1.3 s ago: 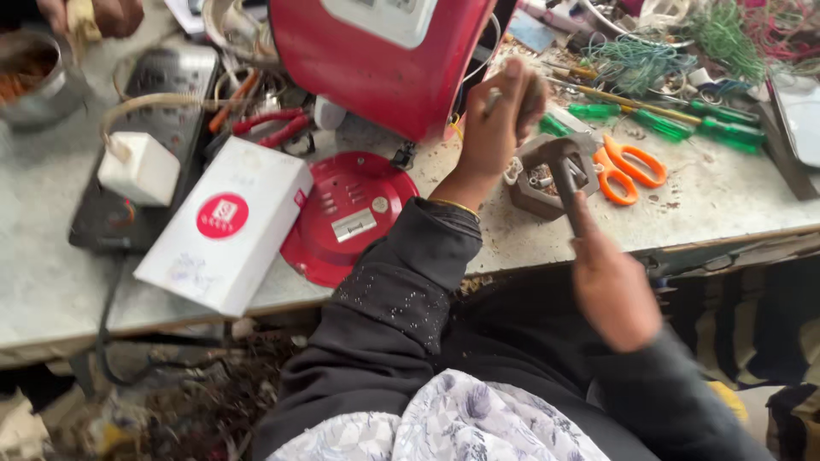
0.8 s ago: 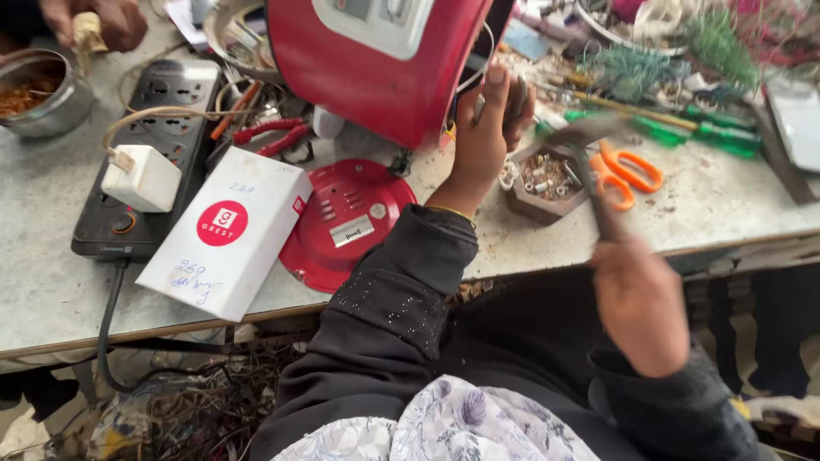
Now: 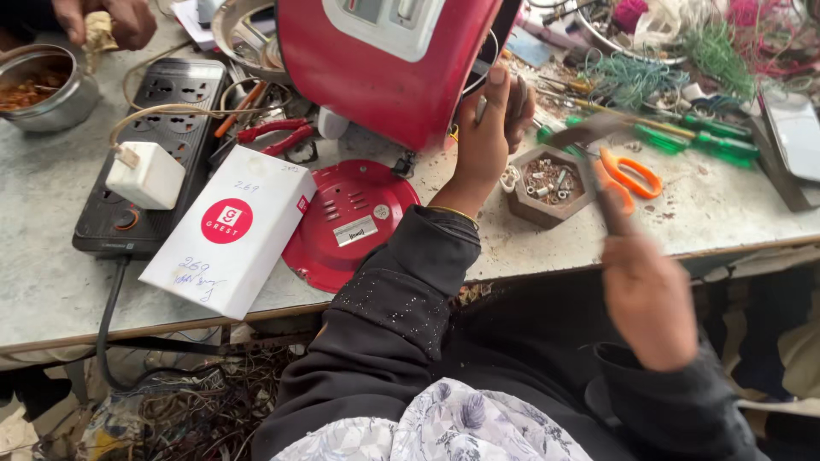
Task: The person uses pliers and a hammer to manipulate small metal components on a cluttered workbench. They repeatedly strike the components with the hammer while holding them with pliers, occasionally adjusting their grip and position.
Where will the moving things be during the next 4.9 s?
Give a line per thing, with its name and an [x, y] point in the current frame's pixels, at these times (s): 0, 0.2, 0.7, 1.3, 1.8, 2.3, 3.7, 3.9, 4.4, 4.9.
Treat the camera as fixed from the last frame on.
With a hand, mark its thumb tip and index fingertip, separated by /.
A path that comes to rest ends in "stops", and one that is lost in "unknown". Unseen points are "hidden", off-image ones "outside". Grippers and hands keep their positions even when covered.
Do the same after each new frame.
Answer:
metal hammer: [614, 213] [613, 234] [637, 207] [662, 181] [685, 197] stops
metal pliers: [512, 106] [508, 102] [513, 112] [519, 124] [545, 130] [533, 131] [546, 133] [556, 143] stops
small white and metal component: [510, 178] [506, 175] [517, 175] [528, 174] [555, 179] [558, 185] [558, 193] [560, 195] [561, 193] [572, 185]
left hand: [498, 66]/[510, 119] [499, 67]/[506, 117] [505, 78]/[521, 63] [508, 96]/[536, 125] [526, 99]/[561, 137] [488, 87]/[543, 132] [527, 82]/[554, 106] [546, 87]/[569, 107] [531, 93]/[558, 133] [543, 102]/[563, 141]
right hand: [605, 249]/[604, 223] [597, 251]/[613, 198] [593, 192]/[597, 165] [661, 193]/[670, 176] [564, 191]/[560, 181] [569, 197]/[562, 187] [540, 218]/[554, 177] [540, 218]/[554, 180] [550, 215]/[559, 175] [624, 196]/[623, 183]

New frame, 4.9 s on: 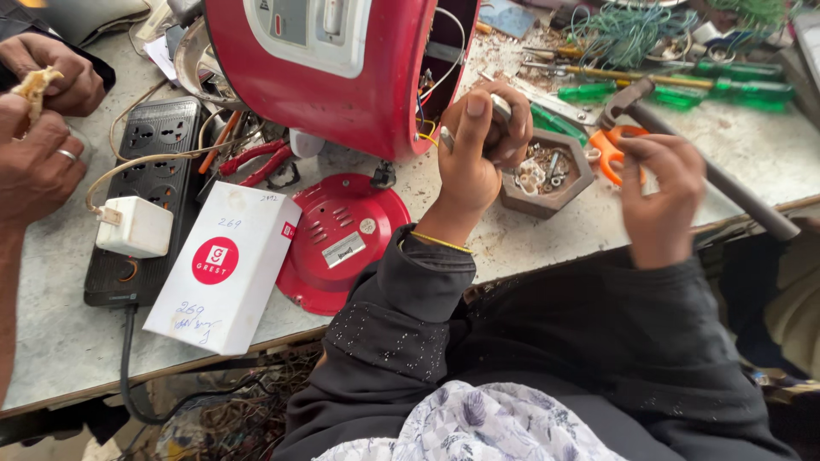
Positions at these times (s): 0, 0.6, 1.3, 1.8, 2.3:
metal pliers: [497, 128] [486, 132] [463, 116] [460, 127] [494, 151]
orange-handled scissors: [597, 134] [601, 132] [645, 134] [585, 249] [583, 246]
small white and metal component: [528, 177] [543, 192] [517, 164] [525, 163] [526, 175]
left hand: [473, 93]/[515, 126] [420, 63]/[474, 105] [417, 86]/[472, 111] [399, 110]/[469, 121] [464, 146]/[529, 140]
right hand: [621, 162]/[618, 148] [624, 167]/[629, 139] [657, 182]/[643, 183] [594, 299]/[581, 274] [593, 297]/[583, 272]

